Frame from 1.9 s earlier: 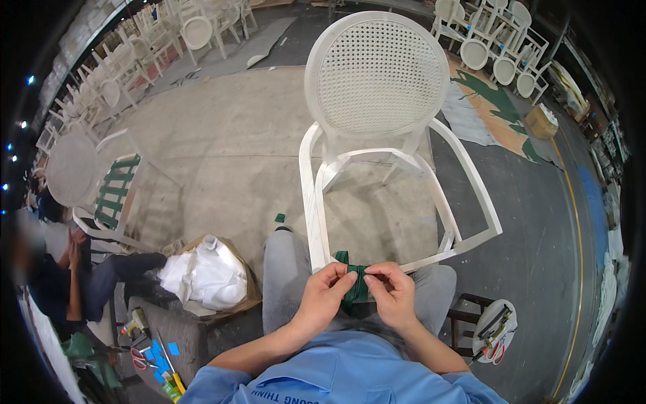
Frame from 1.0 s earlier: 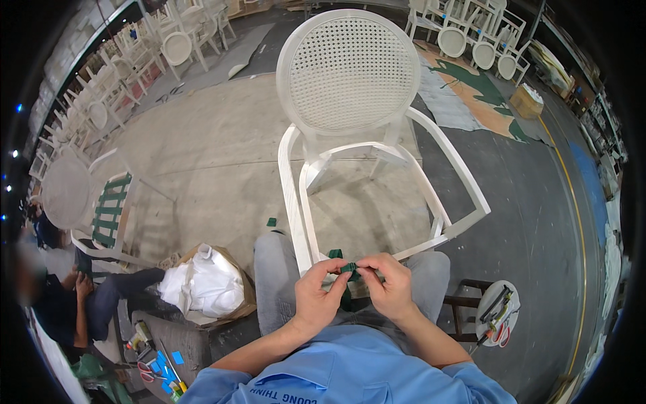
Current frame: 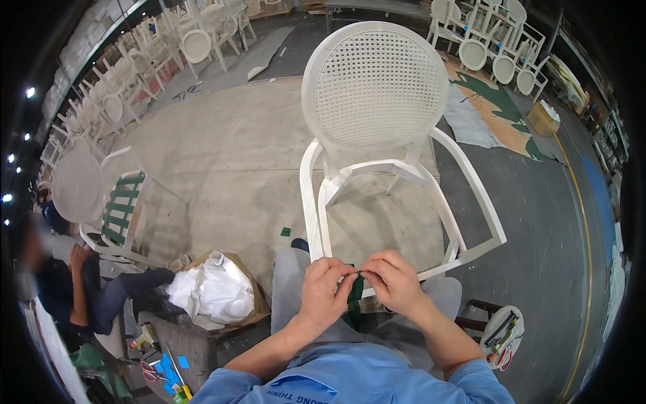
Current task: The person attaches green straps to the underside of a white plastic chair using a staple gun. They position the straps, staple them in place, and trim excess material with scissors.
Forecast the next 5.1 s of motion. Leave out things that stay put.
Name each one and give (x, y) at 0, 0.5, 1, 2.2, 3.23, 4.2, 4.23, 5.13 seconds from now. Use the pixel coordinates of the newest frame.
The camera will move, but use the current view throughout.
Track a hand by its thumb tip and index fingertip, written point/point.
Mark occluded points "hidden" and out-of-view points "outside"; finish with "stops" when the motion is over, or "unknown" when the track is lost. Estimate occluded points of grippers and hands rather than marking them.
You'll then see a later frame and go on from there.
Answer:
green webbing strap: (355, 287) (339, 235) (342, 235) (335, 243) (346, 244) (347, 242) (347, 243) (338, 233)
gray pneumatic staple gun: (504, 333) (504, 333) (504, 333) (504, 333) (522, 318) (353, 197) (353, 197) (369, 184)
left hand: (351, 277)/(350, 270) (297, 199)/(296, 199) (334, 191)/(336, 198) (315, 191)/(321, 194) (322, 189)/(324, 194) (336, 196)/(337, 200) (336, 196)/(337, 200) (335, 195)/(330, 193)
right hand: (367, 274)/(367, 268) (335, 193)/(335, 192) (336, 192)/(337, 190) (419, 235)/(415, 236) (523, 314)/(528, 312) (338, 191)/(341, 196) (338, 192)/(341, 197) (347, 193)/(358, 191)

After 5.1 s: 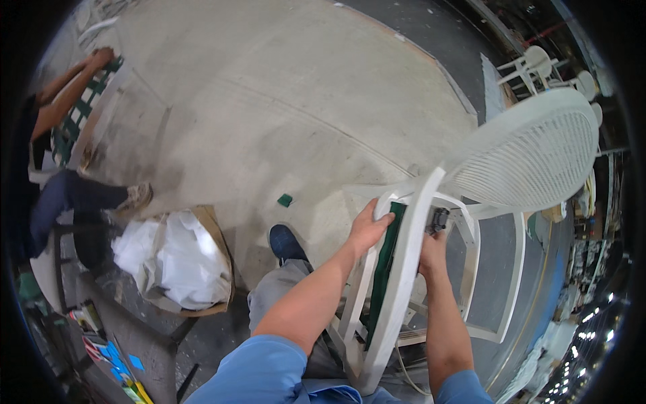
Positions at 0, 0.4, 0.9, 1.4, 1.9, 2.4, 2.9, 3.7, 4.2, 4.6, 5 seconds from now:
gray pneumatic staple gun: (435, 224) (404, 235) (402, 235) (399, 234) (438, 228) (490, 334) (477, 401) (461, 391) hidden hidden hidden
right hand: (411, 226)/(418, 225) (413, 225)/(414, 226) (408, 224)/(412, 227) (406, 225)/(411, 226) (415, 231)/(416, 228) (484, 302)/(477, 300) (481, 346)/(460, 342) (498, 345)/(499, 320) (520, 343)/(516, 318) stops

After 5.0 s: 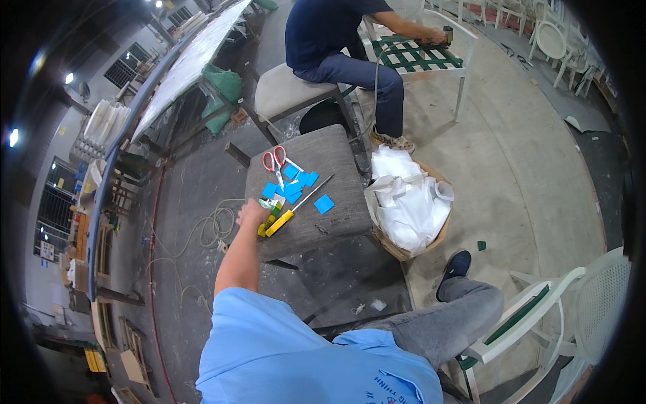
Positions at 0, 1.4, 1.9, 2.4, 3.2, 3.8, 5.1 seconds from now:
strip of metal staples: (294, 165) hidden (383, 221) outside hidden hidden hidden
left hand: (266, 206)/(252, 201) (296, 165)/(300, 163) (384, 199)/(391, 198) outside outside outside (493, 324)/(493, 308)

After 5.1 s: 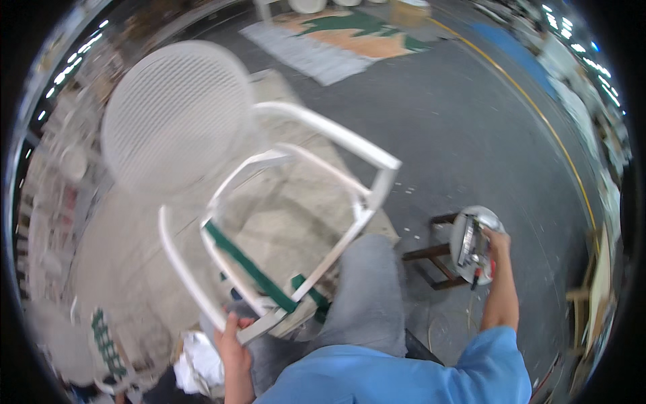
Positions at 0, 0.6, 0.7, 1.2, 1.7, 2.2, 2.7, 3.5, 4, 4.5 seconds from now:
white cane-back armchair: (242, 167) (229, 176) (223, 174) (212, 155) stops
green webbing strap: (252, 270) (252, 270) (252, 270) (252, 270) (239, 253) (240, 254) (231, 244) (224, 238) (222, 237) (234, 246)
left hand: (228, 317)/(223, 311) (236, 308)/(229, 301) (229, 300)/(223, 294) (236, 295)/(240, 296) (284, 287)/(285, 292) (307, 317)/(304, 319) (267, 284)/(282, 286) (260, 273)/(274, 278) (261, 274)/(273, 279) (215, 283)/(216, 281)
right hand: (477, 224)/(480, 227) (379, 144)/(377, 148) (371, 139)/(369, 144) (349, 160)/(356, 151) (290, 268)/(294, 269) (270, 291)/(277, 292) (290, 293)/(291, 290) (280, 271)/(282, 283) (266, 263)/(270, 274) (273, 269)/(276, 279)

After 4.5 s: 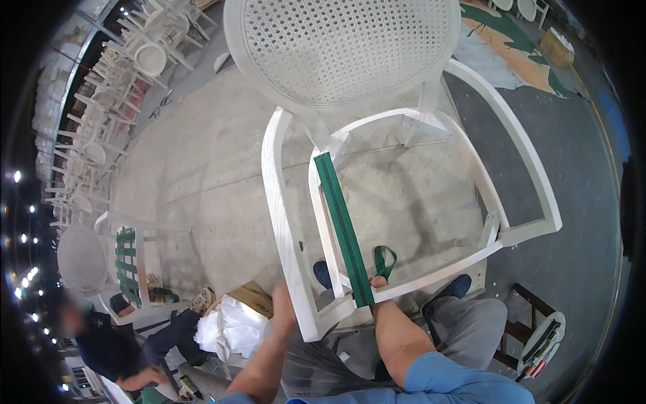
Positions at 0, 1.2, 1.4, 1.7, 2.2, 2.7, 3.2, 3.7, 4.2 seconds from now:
left hand: (313, 280)/(313, 275) (368, 257)/(373, 264) (374, 257)/(376, 267) (376, 258)/(378, 268) (374, 258)/(376, 265) (375, 263)/(377, 270) (378, 274)/(381, 281) (378, 268)/(372, 271) (372, 250)/(372, 258)
right hand: (371, 270)/(369, 283) (381, 278)/(377, 286) (383, 277)/(380, 284) (386, 279)/(384, 286) (380, 271)/(378, 276) (373, 254)/(371, 264) (367, 249)/(367, 259) (382, 254)/(378, 267) (542, 319)/(539, 317)

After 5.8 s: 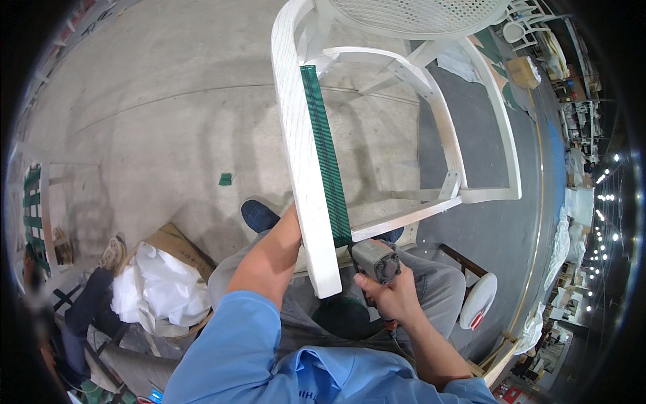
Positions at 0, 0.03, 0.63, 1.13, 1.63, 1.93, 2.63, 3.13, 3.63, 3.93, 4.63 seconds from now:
green webbing strap: (328, 162) (328, 161) (325, 160) (324, 160) (322, 162) (313, 155) (319, 184) (358, 234) (334, 201) (334, 168) (329, 172)
gray pneumatic staple gun: (376, 269) (377, 268) (375, 267) (369, 269) (372, 276) (462, 301) (462, 336) (402, 322) (469, 263) (436, 179) (405, 280)
left hand: (339, 187)/(341, 190) (339, 187)/(341, 189) (338, 190)/(340, 190) (339, 189)/(341, 187) (339, 191)/(340, 188) (333, 197)/(333, 191) (340, 251)/(335, 240) (379, 275)/(391, 257) (285, 208)/(298, 201) (373, 218)/(382, 214) (347, 169)/(343, 164)
right hand: (358, 279)/(370, 249) (358, 279)/(370, 249) (357, 277)/(371, 244) (352, 277)/(365, 244) (355, 281)/(366, 256) (451, 295)/(452, 283) (454, 346)/(459, 306) (405, 332)/(388, 309) (481, 265)/(454, 235) (441, 160)/(418, 147) (396, 264)/(394, 260)

